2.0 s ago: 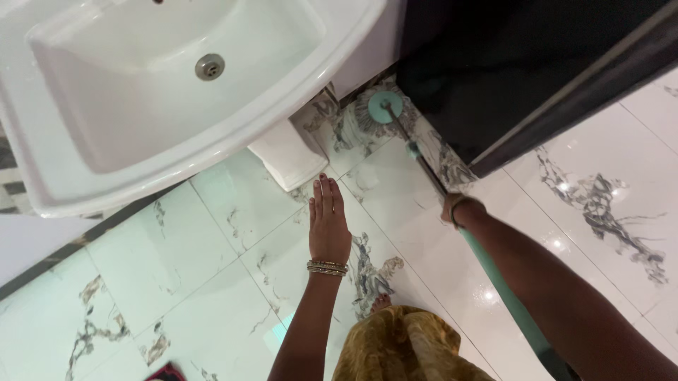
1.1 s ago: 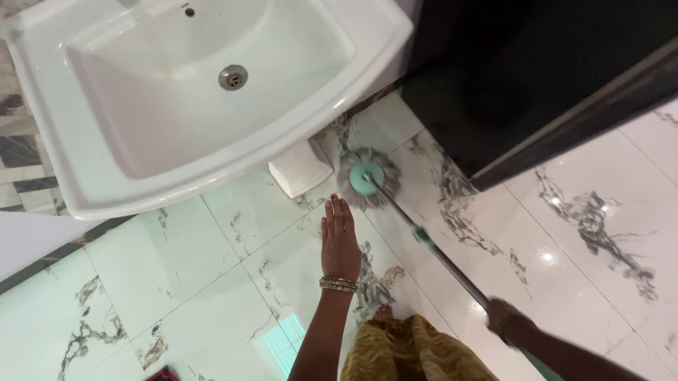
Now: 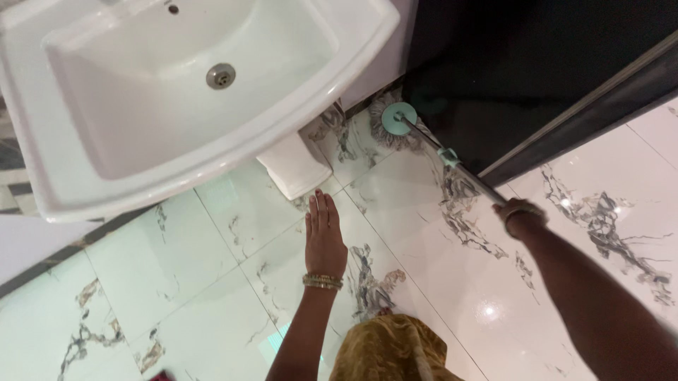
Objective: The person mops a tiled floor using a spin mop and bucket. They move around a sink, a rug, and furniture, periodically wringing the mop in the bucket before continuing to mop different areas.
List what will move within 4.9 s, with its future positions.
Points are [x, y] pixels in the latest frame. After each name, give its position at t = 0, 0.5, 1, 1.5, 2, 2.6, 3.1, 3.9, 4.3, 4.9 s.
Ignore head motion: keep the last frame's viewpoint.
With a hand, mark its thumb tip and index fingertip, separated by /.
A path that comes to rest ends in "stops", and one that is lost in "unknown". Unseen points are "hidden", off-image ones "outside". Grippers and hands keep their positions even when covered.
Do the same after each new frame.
teal spin mop with grey strands: [449, 158] [450, 228] [417, 375] [363, 342] [240, 239] [160, 261] [177, 347] [407, 233] [424, 229] [412, 182]
left hand: [328, 233]/[326, 195] [348, 279]/[345, 237] outside outside/[238, 355] [141, 338]/[127, 297] [69, 375]/[42, 344] outside/[28, 357] [231, 307]/[205, 268] [333, 241]/[316, 196] [400, 146]/[423, 85]
right hand: [492, 203]/[511, 212] [514, 330]/[512, 315] outside outside [302, 282]/[308, 277] [214, 312]/[224, 306] [226, 346]/[248, 341] [495, 253]/[523, 253] [499, 265]/[520, 253] [467, 180]/[463, 163]

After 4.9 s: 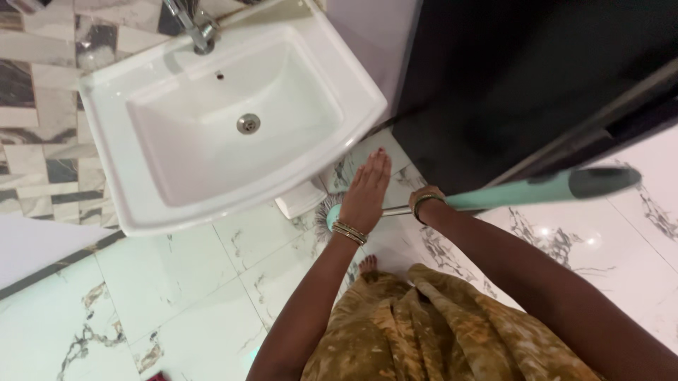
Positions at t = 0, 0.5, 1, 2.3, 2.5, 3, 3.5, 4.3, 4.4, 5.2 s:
teal spin mop with grey strands: [386, 213] [370, 186] [370, 171] [371, 158] [387, 124] [386, 107] [385, 129] [404, 190] [413, 201] [401, 211]
left hand: [371, 193]/[385, 157] [336, 121]/[341, 79] [344, 95]/[346, 55] [337, 79]/[328, 38] [333, 71]/[319, 38] [319, 57]/[301, 26] [342, 49]/[328, 16] [378, 149]/[361, 121] [383, 165]/[366, 138] [324, 246]/[317, 218]
right hand: [426, 213]/[424, 200] [418, 172]/[416, 159] [418, 152]/[416, 141] [412, 127]/[406, 122] [400, 114]/[394, 108] [394, 93]/[390, 85] [412, 107]/[410, 96] [457, 184]/[460, 178] [469, 208]/[479, 204] [439, 247]/[452, 252]

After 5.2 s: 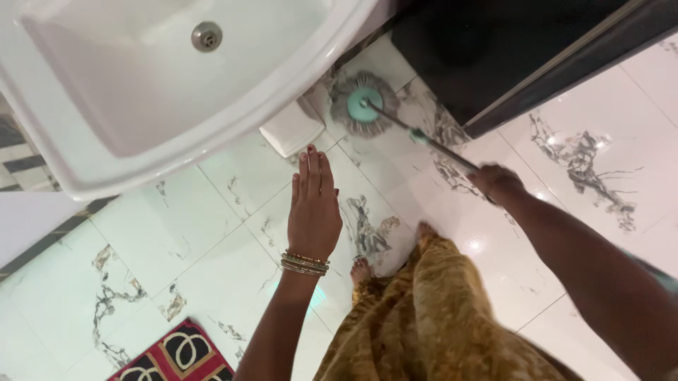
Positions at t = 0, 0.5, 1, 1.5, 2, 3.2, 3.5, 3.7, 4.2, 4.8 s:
teal spin mop with grey strands: [417, 135] [445, 182] [577, 331] [519, 314] [322, 300] outside outside outside outside outside
left hand: [334, 189]/[320, 154] [351, 223]/[341, 188] [403, 328]/[404, 298] [341, 351]/[339, 325] [207, 379]/[198, 355] outside outside outside outside outside
right hand: [465, 173]/[480, 177] [486, 237]/[499, 243] outside [507, 380]/outside [350, 372]/[358, 360] outside outside outside outside outside

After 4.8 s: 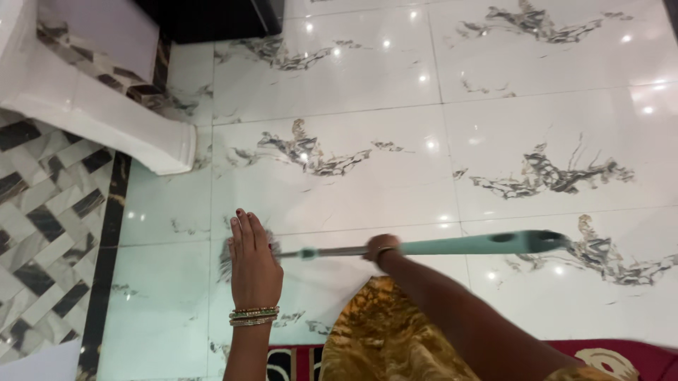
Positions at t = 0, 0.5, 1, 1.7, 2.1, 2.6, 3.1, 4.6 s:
teal spin mop with grey strands: [308, 253] [491, 171] [539, 186] [298, 274] [293, 249] [420, 176] [419, 152] [105, 283]
left hand: [266, 243]/[250, 214] [347, 191]/[346, 153] [354, 197]/[353, 161] [256, 267]/[240, 237] [234, 271]/[217, 242] [244, 248]/[233, 214] [218, 281]/[197, 257] outside
right hand: [362, 260]/[378, 254] [524, 220]/[542, 238] [562, 256]/[564, 266] [367, 310]/[368, 298] [349, 254]/[366, 249] [462, 215]/[486, 225] [450, 203]/[455, 210] [145, 250]/[161, 234]

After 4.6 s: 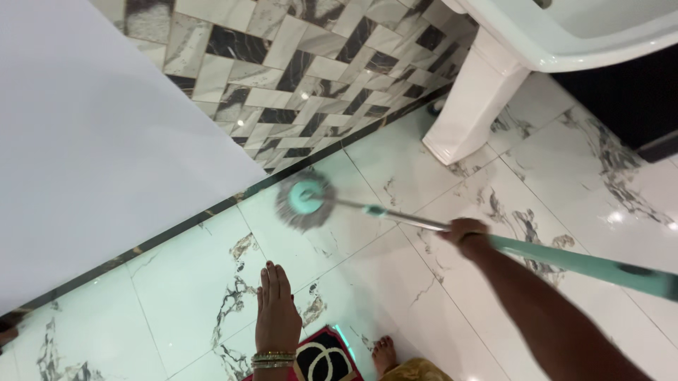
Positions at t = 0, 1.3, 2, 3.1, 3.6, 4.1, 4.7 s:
teal spin mop with grey strands: [375, 212] [297, 341] [467, 297] outside outside outside outside
left hand: [290, 295]/[277, 266] [271, 297]/[256, 269] [319, 360]/[303, 325] outside outside outside outside
right hand: [435, 233]/[453, 235] [348, 356]/[355, 352] [568, 336]/[592, 335] outside outside outside outside

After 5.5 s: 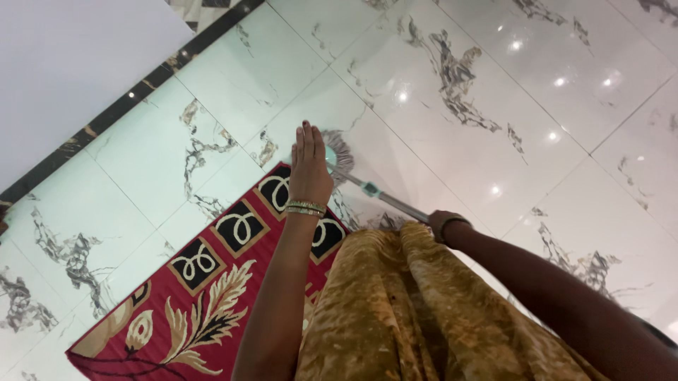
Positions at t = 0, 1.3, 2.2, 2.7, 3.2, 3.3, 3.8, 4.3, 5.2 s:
teal spin mop with grey strands: [371, 189] [496, 123] [346, 73] [313, 32] [307, 31] [313, 31] [301, 14] [205, 55] [6, 163]
left hand: [315, 163]/[313, 127] [256, 173]/[234, 143] [176, 238]/[166, 224] [190, 241]/[186, 235] [187, 223]/[188, 222] [187, 221]/[188, 221] [184, 169]/[190, 169] [139, 178]/[145, 178] outside
right hand: [439, 235]/[442, 231] [534, 178]/[545, 184] [404, 107]/[413, 110] [375, 44]/[382, 45] [374, 44]/[378, 43] [374, 43]/[377, 43] [366, 10]/[374, 8] [262, 18]/[264, 15] [29, 114]/[33, 108]

